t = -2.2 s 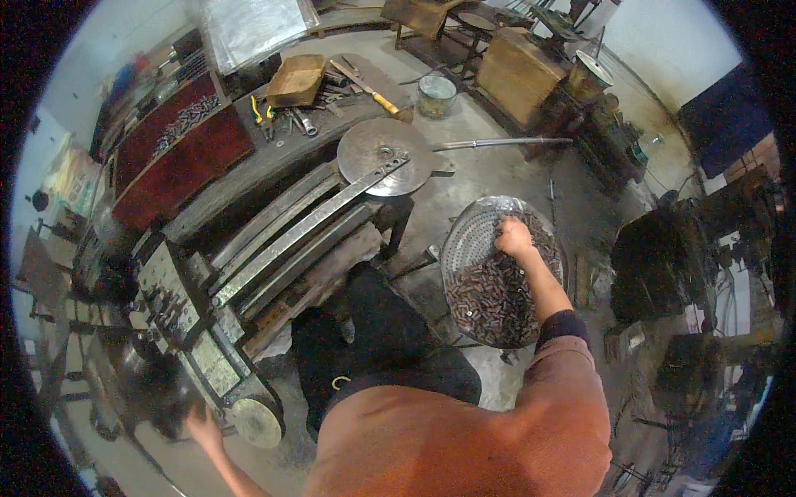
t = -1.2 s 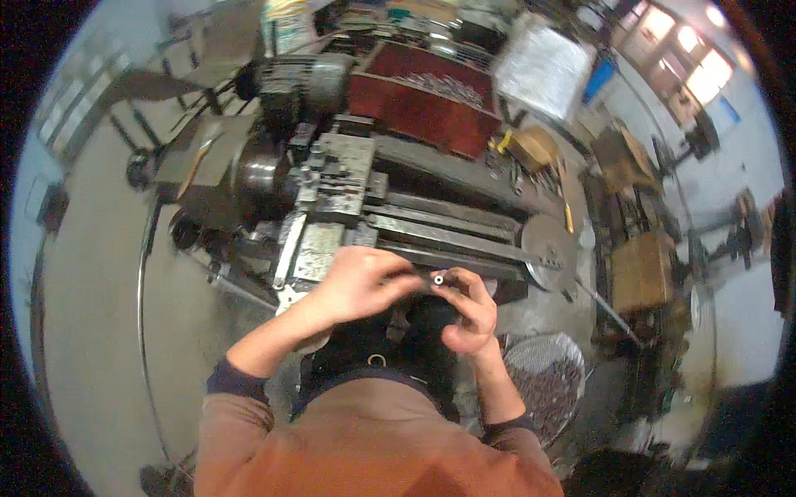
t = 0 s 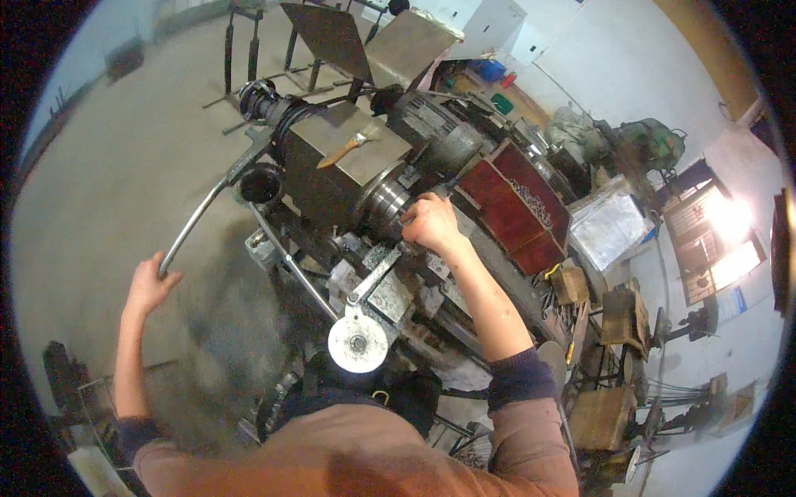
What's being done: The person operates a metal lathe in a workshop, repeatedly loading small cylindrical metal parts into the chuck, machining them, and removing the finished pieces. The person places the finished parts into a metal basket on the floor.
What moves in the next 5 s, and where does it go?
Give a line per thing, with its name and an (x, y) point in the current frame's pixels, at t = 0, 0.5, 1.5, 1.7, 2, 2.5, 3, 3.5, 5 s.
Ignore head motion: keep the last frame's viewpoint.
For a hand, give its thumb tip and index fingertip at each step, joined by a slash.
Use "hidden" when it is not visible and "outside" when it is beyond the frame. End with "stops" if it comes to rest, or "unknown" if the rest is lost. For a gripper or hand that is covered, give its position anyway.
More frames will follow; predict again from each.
long curved clamping lever: (194, 221) (197, 214) (180, 176) stops
steel lever with pale disc: (294, 266) (294, 266) (294, 266) (294, 266) (294, 266) (295, 279) (299, 282) (299, 279) (271, 309)
steel lever with grey disc: (569, 434) (569, 434) (569, 434) (569, 434) (573, 448) (554, 431) (532, 445) stops
lathe tool slide: (417, 267) (417, 267) (417, 267) (417, 267) (417, 267) (425, 237) (426, 240) (428, 237) (416, 252)
left hand: (176, 273)/(163, 269) (163, 266)/(158, 262) (259, 250)/(256, 241) (244, 236)/(245, 229) (241, 238)/(238, 230) (268, 205)/(266, 213) (269, 212)/(267, 213) (268, 211)/(266, 212) (197, 273)/(196, 271)
right hand: (412, 231)/(409, 221) (413, 234)/(407, 220) (481, 306)/(483, 283) (523, 363)/(530, 347) (560, 416)/(568, 406) (547, 439)/(557, 441) (526, 460)/(528, 462) stops

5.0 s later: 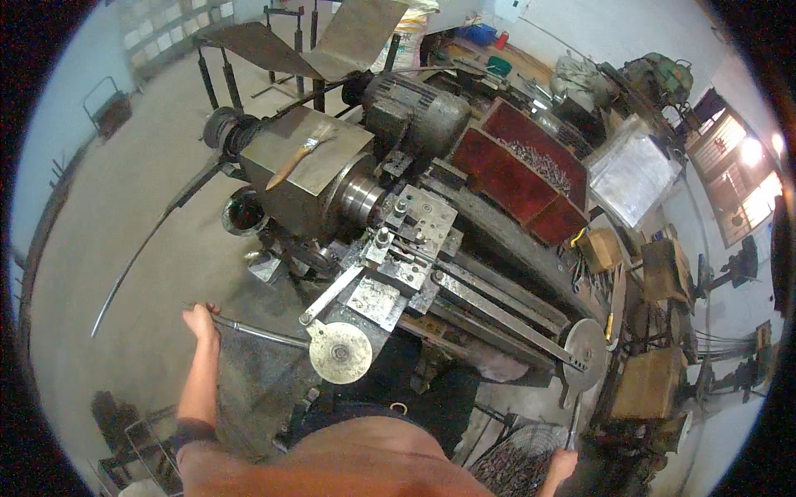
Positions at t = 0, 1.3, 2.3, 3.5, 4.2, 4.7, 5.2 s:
small cylindrical metal part: hidden hidden hidden (372, 245) (373, 211) hidden hidden
long curved clamping lever: (157, 230) (157, 230) (170, 239) (158, 272) (175, 252) (147, 219) (154, 217)
steel lever with grey disc: (572, 429) (605, 428) stops
left hand: (201, 304)/(200, 302) (271, 255)/(265, 258) (155, 271)/(152, 284) (371, 250)/(372, 254) (175, 301)/(164, 296) (128, 242)/(128, 242) (232, 245)/(229, 239)
right hand: (562, 449)/(568, 455) (544, 426)/(553, 419) (372, 210)/(380, 203) (378, 288)/(366, 265) (382, 219)/(379, 210) (385, 217)/(391, 210) (444, 227)/(439, 205)

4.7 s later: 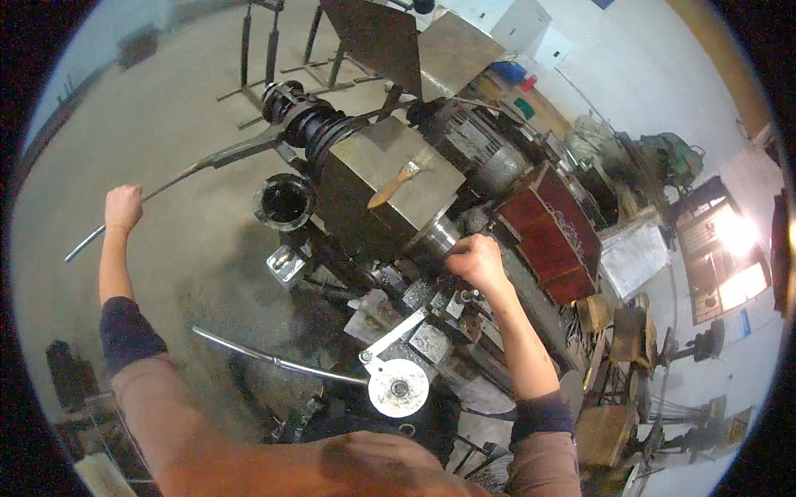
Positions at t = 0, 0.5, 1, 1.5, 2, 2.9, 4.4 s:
long curved clamping lever: (168, 185) (192, 193) stops
steel lever with pale disc: (276, 360) (276, 360) (276, 360) (276, 360) (276, 360) (276, 360) (327, 310)
steel lever with grey disc: (586, 459) (586, 459) (586, 459) (583, 463) (575, 454) (550, 456) (548, 458)
lathe tool slide: (463, 311) (463, 311) (463, 311) (463, 311) (456, 284) (463, 287) (450, 264)
left hand: (131, 203)/(131, 202) (255, 237)/(252, 229) (276, 260)/(286, 258) (268, 254)/(273, 245) (236, 277)/(236, 261) (203, 278)/(202, 273) (283, 226)/(270, 214)
right hand: (451, 260)/(453, 252) (507, 285)/(506, 264) (573, 414)/(572, 409) (563, 440)/(561, 439) (558, 447)/(570, 445) (536, 472)/(539, 474) (536, 470)/(541, 475)

